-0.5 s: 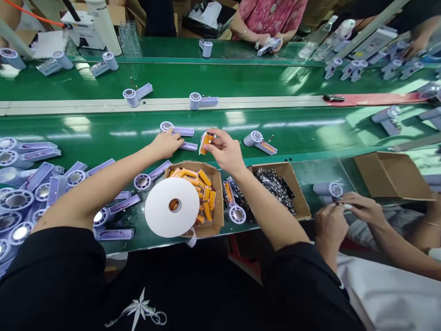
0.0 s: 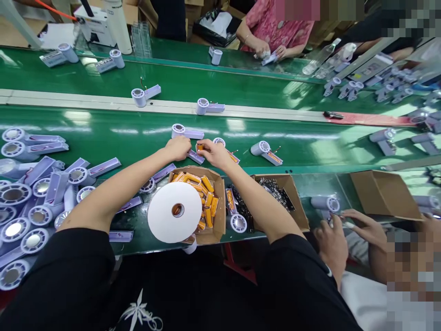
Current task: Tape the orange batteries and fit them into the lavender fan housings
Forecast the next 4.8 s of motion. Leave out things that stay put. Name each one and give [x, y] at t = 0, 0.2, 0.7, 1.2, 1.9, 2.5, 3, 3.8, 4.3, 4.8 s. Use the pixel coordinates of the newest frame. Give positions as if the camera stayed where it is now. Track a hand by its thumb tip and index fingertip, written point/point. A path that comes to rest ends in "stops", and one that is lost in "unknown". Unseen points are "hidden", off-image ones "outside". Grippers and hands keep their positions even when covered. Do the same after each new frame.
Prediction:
white tape roll: [175, 211] [175, 211] [175, 211] [158, 204] [153, 192] [164, 201] [174, 202] [174, 207] stops
orange battery: [200, 147] [201, 149] [201, 154] [225, 178] [225, 178] [225, 178] [225, 178] hidden hidden hidden
orange battery: hidden hidden hidden [221, 176] [211, 215] [209, 218] [299, 185] [235, 152] [232, 159] [212, 149]
lavender fan housing: [189, 153] [190, 153] [194, 151] [228, 149] stops
lavender fan housing: [187, 131] [187, 131] [187, 131] [187, 131] [187, 131] [187, 131] [187, 131] [205, 128] [195, 148] [198, 148]
left hand: [186, 155]/[188, 153] [189, 152]/[189, 151] [194, 153]/[195, 149] [153, 233]/[165, 211] [164, 217]/[153, 199] [160, 222]/[169, 209] [171, 231]/[176, 205] [211, 135]/[208, 125] [184, 158]/[201, 149] [190, 156]/[192, 154]
right hand: [199, 151]/[196, 142] [200, 153]/[197, 144] [200, 160]/[200, 157] [216, 182]/[214, 169] [225, 224]/[212, 212] [212, 230]/[212, 206] [278, 192]/[277, 176] [233, 152]/[239, 137] [225, 163]/[235, 149] [209, 150]/[211, 143]

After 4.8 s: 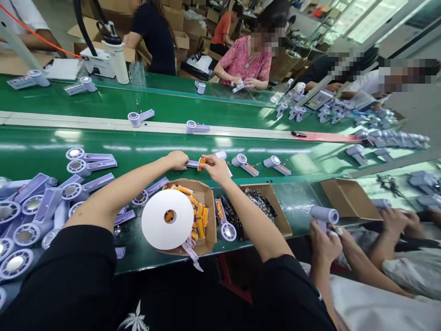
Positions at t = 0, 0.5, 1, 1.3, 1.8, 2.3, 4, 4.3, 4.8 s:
white tape roll: [167, 219] [167, 219] [167, 219] [167, 219] [167, 219] [167, 219] [154, 223] [159, 224] [187, 235]
orange battery: hidden hidden hidden hidden hidden hidden hidden [200, 243] [254, 207]
lavender fan housing: [189, 163] [188, 170] [191, 167] [194, 167] [193, 164] [204, 167] [217, 178] stops
left hand: [182, 170]/[184, 169] [181, 171]/[184, 173] [187, 167]/[187, 168] [187, 169]/[189, 168] [195, 163]/[198, 160] [203, 164]/[204, 157] [142, 250]/[159, 232] [144, 249]/[167, 231] [168, 249]/[185, 229]
right hand: [199, 165]/[200, 158] [198, 167]/[198, 161] [199, 168]/[199, 161] [200, 168]/[198, 162] [195, 170]/[193, 169] [227, 157]/[222, 158] unknown

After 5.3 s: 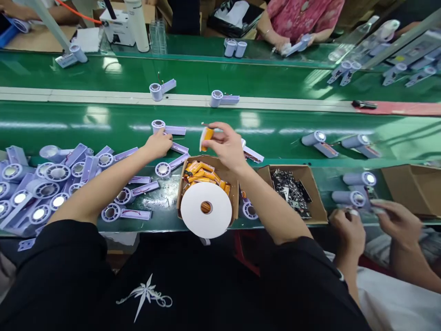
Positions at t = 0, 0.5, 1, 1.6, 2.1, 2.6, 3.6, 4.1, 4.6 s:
white tape roll: [206, 210] [206, 210] [206, 210] [204, 200] [159, 185] [169, 190] [177, 189] [194, 198] [193, 201]
orange battery: [206, 139] [183, 142] [194, 149] [222, 165] stops
orange battery: hidden hidden hidden hidden [208, 209] [229, 211] [223, 212] [304, 178] [245, 123]
lavender fan housing: [171, 144] [171, 145] [175, 146] [213, 164] stops
lavender fan housing: [167, 128] [167, 128] [167, 128] [167, 128] [167, 128] [167, 128] [167, 128] [167, 128] [181, 129]
left hand: [166, 149]/[169, 148] [176, 147]/[176, 145] [181, 138]/[181, 137] [187, 224]/[205, 211] [161, 209]/[164, 191] [163, 214]/[174, 197] [167, 212]/[184, 195] [203, 213]/[197, 197] unknown
right hand: [202, 144]/[207, 129] [184, 150]/[182, 140] [184, 144]/[183, 143] [227, 249]/[223, 237] [198, 223]/[197, 211] [225, 209]/[216, 188] [206, 214]/[209, 210] [298, 172]/[303, 158] [238, 126]/[243, 112]

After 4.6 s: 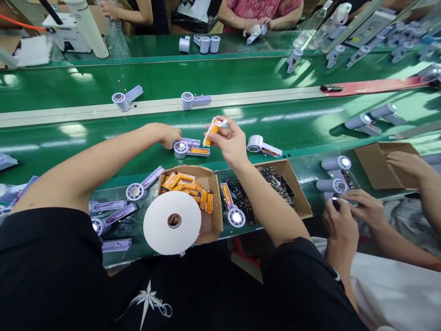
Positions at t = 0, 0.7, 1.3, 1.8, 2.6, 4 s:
white tape roll: [172, 222] [172, 222] [172, 222] [158, 219] [143, 218] [178, 219]
orange battery: [212, 132] [177, 139] [181, 147] [187, 160] stops
orange battery: hidden hidden hidden hidden [195, 210] [249, 216]
lavender fan housing: [158, 142] [164, 140] [169, 143] [178, 155] stops
right hand: [207, 135]/[212, 118] [174, 141]/[173, 132] [174, 142]/[177, 139] [170, 270]/[176, 265] [192, 213]/[194, 214] [243, 225]/[261, 209]

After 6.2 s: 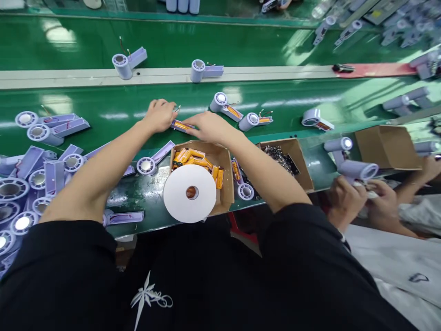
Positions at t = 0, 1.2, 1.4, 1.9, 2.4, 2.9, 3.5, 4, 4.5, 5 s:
white tape roll: [190, 193] [146, 188] [146, 186] [156, 189] [167, 187] [187, 193] [187, 193] [187, 193] [179, 191] [137, 183]
orange battery: [183, 126] [214, 129] stops
orange battery: hidden [183, 160] [181, 152] [218, 184] [214, 186] [264, 178] [177, 123] [188, 126] [203, 129] [203, 129]
lavender fan housing: [172, 122] [204, 124] stops
lavender fan housing: [154, 160] [154, 160] [154, 160] [154, 160] [154, 160] [151, 167] [161, 130] [165, 126] [194, 123] [194, 123]
left hand: [178, 115]/[178, 110] [149, 210]/[151, 194] [149, 210]/[151, 193] [155, 210]/[163, 193] [168, 216]/[178, 196] [162, 173]/[162, 165] [161, 128]/[163, 128] [167, 112]/[168, 112] [167, 215]/[181, 201] [142, 204]/[140, 187]
right hand: [189, 134]/[185, 132] [187, 168]/[181, 159] [187, 168]/[182, 164] [211, 193]/[199, 172] [205, 197]/[205, 187] [259, 179]/[272, 163] [175, 126]/[171, 114] [169, 137]/[171, 131] [205, 228]/[204, 221] [184, 167]/[177, 161]

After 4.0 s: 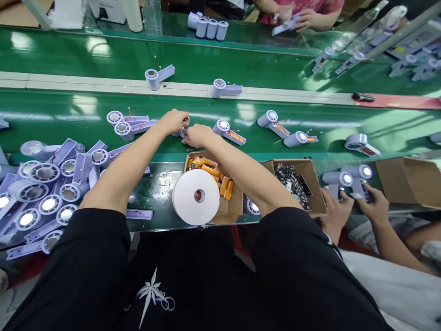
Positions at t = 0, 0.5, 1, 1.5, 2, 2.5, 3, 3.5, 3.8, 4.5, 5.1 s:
white tape roll: [196, 197] [189, 194] [153, 181] [165, 186] [178, 186] [197, 197] [197, 197] [197, 197] [197, 197] [197, 197] [196, 194]
orange battery: [205, 134] [220, 139] stops
orange battery: hidden hidden [199, 167] [225, 168] [235, 191] [282, 170] [181, 131] [182, 139] [185, 139] [190, 139] [212, 138]
lavender fan housing: [183, 132] [212, 133] stops
lavender fan housing: [133, 129] [133, 129] [133, 129] [133, 129] [133, 129] [160, 129] [167, 135] [172, 138] [175, 133] [183, 136] [203, 135]
left hand: [186, 120]/[187, 121] [176, 216]/[191, 204] [153, 202]/[155, 185] [160, 200]/[172, 187] [171, 209]/[187, 192] [171, 139]/[169, 138] [171, 130]/[169, 133] [178, 127]/[177, 130] [180, 127]/[180, 129] [184, 126]/[185, 128] [178, 207]/[197, 191]
right hand: [184, 142]/[187, 138] [212, 233]/[211, 227] [197, 172]/[191, 166] [218, 164]/[214, 165] [225, 184]/[222, 177] [270, 168]/[280, 147] [179, 135]/[176, 128] [181, 139]/[178, 136] [179, 140]/[178, 134] [196, 140]/[195, 141] [245, 184]/[241, 189]

